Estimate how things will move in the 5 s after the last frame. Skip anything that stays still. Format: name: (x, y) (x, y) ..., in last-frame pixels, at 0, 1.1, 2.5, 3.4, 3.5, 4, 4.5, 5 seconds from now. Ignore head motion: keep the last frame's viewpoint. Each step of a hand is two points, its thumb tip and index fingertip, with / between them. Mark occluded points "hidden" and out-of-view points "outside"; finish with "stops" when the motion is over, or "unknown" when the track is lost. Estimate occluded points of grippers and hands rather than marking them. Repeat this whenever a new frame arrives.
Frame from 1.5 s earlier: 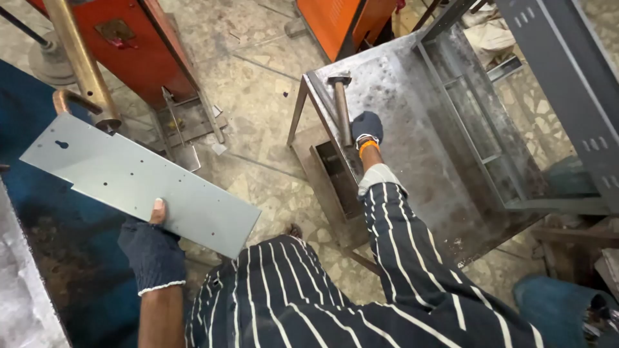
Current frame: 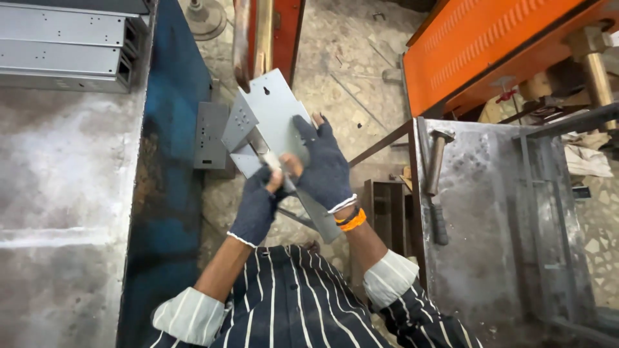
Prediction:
grey sheet-metal frame assembly: (282, 155) (271, 140) (271, 142) (274, 143) (274, 147) (273, 145) stops
small flat metal strip: (271, 160) (236, 84) (241, 83) (239, 83) (240, 87) (237, 88) (235, 96) (248, 97)
left hand: (278, 170)/(287, 168) (238, 91)/(246, 73) (259, 92)/(251, 67) (247, 87)/(247, 72) (248, 88)/(248, 74) (247, 90)/(247, 72) (249, 121)/(246, 81) (257, 107)/(250, 85)
right hand: (283, 157)/(299, 117) (271, 154)/(283, 94) (261, 150)/(282, 91) (260, 152)/(282, 98) (258, 152)/(279, 98) (260, 152)/(279, 99) (263, 155)/(280, 101) (265, 157)/(280, 101)

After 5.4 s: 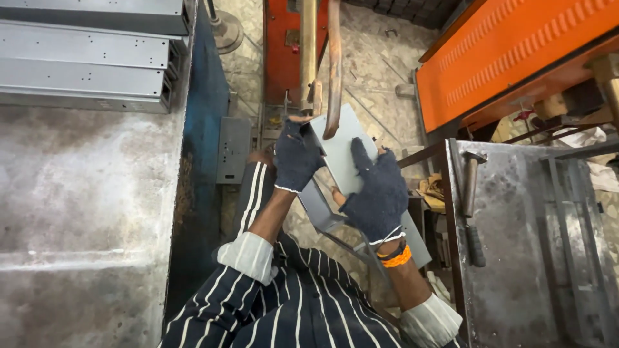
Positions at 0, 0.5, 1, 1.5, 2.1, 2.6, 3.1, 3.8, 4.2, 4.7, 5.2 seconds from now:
grey sheet-metal frame assembly: (343, 178) (343, 183) (343, 188) (341, 176) (342, 174) (353, 174) (360, 172) (363, 172) (356, 175) (364, 173) (370, 170)
small flat metal strip: (307, 130) (306, 133) (309, 137) (306, 123) (303, 121) (311, 141) (313, 148) (315, 152) (308, 151) (318, 148) (319, 153)
left hand: (326, 150)/(311, 121) (324, 150)/(310, 123) (322, 154)/(310, 127) (319, 137)/(309, 112) (322, 135)/(308, 112) (331, 156)/(309, 120) (335, 161)/(308, 128) (334, 162)/(308, 129) (329, 161)/(305, 130) (337, 163)/(313, 121) (339, 163)/(313, 128)
right hand: (336, 192)/(357, 141) (333, 196)/(356, 145) (331, 196)/(358, 150) (328, 185)/(356, 136) (328, 181)/(354, 133) (341, 186)/(357, 134) (353, 186)/(358, 137) (354, 185)/(358, 138) (351, 190)/(353, 140) (356, 188)/(362, 137) (361, 184)/(360, 137)

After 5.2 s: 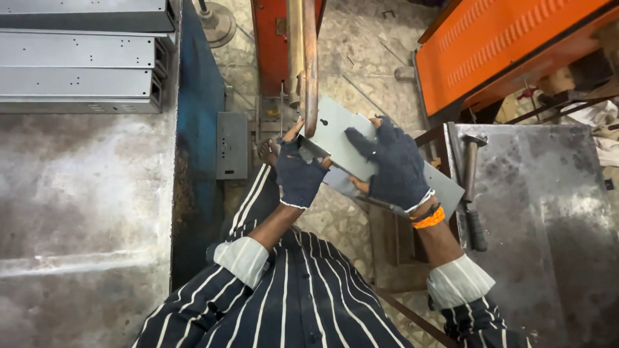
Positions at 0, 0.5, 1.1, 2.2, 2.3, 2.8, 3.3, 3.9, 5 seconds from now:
grey sheet-metal frame assembly: (362, 164) (358, 166) (344, 170) (355, 246) (355, 249) (348, 228) (294, 206) (301, 208) (302, 198)
small flat metal strip: (309, 148) (307, 149) hidden (283, 172) (282, 166) (301, 147) (329, 152) hidden hidden
left hand: (331, 158)/(302, 123) (330, 159)/(292, 117) (321, 155)/(303, 112) (274, 185)/(278, 185) (269, 177)/(278, 180) (285, 159)/(285, 168) (315, 172)/(314, 168) (321, 190)/(327, 179) (246, 171)/(253, 162)
right hand: (353, 178)/(349, 131) (349, 182)/(346, 133) (336, 182)/(358, 125) (349, 280)/(418, 218) (358, 294)/(442, 233) (429, 273)/(459, 210) (398, 238)/(413, 203) (335, 217)/(347, 205) (338, 213)/(359, 222)

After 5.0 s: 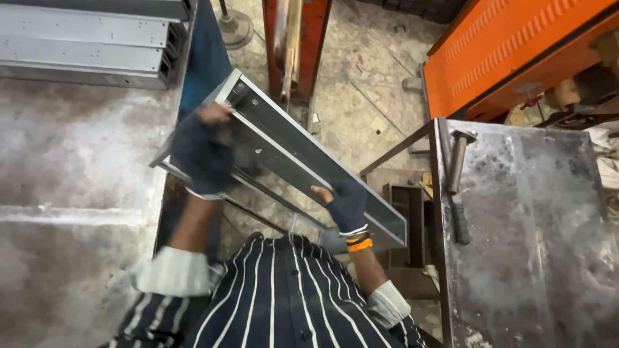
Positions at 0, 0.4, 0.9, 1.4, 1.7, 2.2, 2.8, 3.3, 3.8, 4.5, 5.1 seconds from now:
grey sheet-metal frame assembly: (280, 169) (273, 186) (258, 222) (240, 198) (239, 169) (237, 134) (233, 134) (231, 141) (244, 139) stops
small flat metal strip: hidden (220, 113) (279, 150) (229, 128) (238, 106) (230, 52) (240, 62) (261, 112) (330, 84) (313, 83) (307, 75)
left hand: (219, 120)/(226, 113) (196, 107)/(202, 119) (264, 148)/(271, 165) (212, 133)/(226, 151) (220, 107)/(232, 126) (214, 57)/(223, 69) (222, 64)/(230, 74) (245, 112)/(239, 118) (258, 102)/(254, 96) (256, 94)/(254, 92) (256, 93)/(252, 91)
right hand: (313, 188)/(334, 199) (321, 196)/(338, 200) (318, 209)/(316, 183) (272, 200)/(297, 142) (279, 155)/(296, 110) (280, 108)/(298, 73) (279, 102)/(295, 71) (264, 125)/(268, 114) (335, 91)/(331, 83) (315, 85)/(309, 73) (307, 76)/(300, 64)

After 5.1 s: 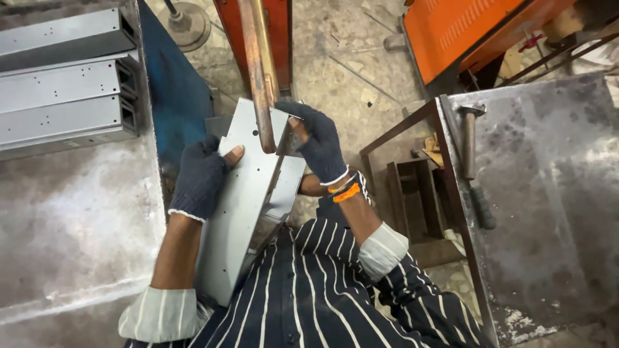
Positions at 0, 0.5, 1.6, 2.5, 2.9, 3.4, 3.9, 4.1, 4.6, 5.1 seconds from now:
grey sheet-metal frame assembly: (244, 198) (231, 202) (228, 210) (231, 212) (229, 211) (229, 209) (233, 199) (234, 201) (186, 193) (183, 192)
small flat metal strip: (290, 116) (294, 128) (290, 139) (289, 139) (288, 139) (291, 136) (293, 131) (294, 130) hidden hidden
left hand: (241, 149)/(236, 145) (238, 154)/(233, 154) (237, 164)/(230, 162) (238, 163)/(229, 161) (236, 162)/(230, 159) (236, 159)/(228, 159) (242, 152)/(226, 160) (241, 152)/(231, 156) (234, 130)/(209, 151) (233, 134)/(209, 153)
right hand: (290, 118)/(280, 105) (288, 130)/(283, 116) (270, 178)/(285, 129) (269, 170)/(283, 128) (271, 173)/(282, 128) (271, 171)/(285, 126) (277, 159)/(285, 118) (276, 157)/(286, 119) (262, 194)/(285, 145) (275, 201)/(283, 149)

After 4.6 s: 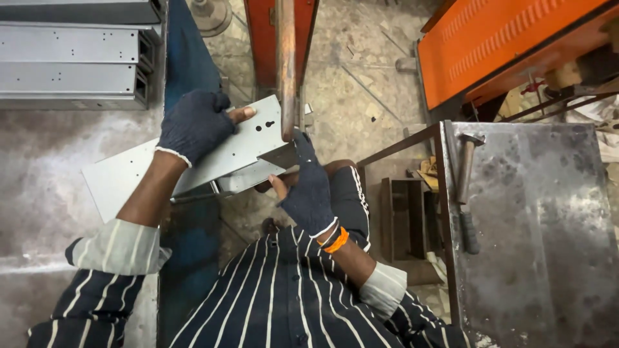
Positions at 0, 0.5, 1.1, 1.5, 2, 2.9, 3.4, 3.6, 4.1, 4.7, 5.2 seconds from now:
grey sheet-metal frame assembly: (198, 166) (196, 164) (221, 177) (242, 231) (316, 303) (414, 280) (451, 251) (462, 252) (584, 243) (586, 249) (581, 249)
small flat metal strip: hidden hidden (304, 143) (332, 188) (368, 244) (423, 152) (390, 99) (407, 87) (475, 119) (532, 155) (551, 114)
left hand: (255, 112)/(226, 129) (253, 115)/(226, 131) (241, 102)/(234, 133) (250, 154)/(242, 197) (367, 247)/(353, 237) (429, 162)/(401, 161) (395, 107)/(399, 119) (411, 98)/(411, 111) (470, 132)/(462, 143) (524, 148)/(512, 156) (544, 104)/(538, 119)
right hand: (271, 179)/(300, 136) (283, 187)/(297, 139) (298, 150)/(303, 127) (327, 193)/(324, 178) (385, 249)/(387, 241) (451, 273)/(452, 276) (480, 227)/(487, 245) (500, 229)/(501, 249) (600, 180)/(615, 206) (565, 184)/(580, 195) (557, 190)/(568, 198)

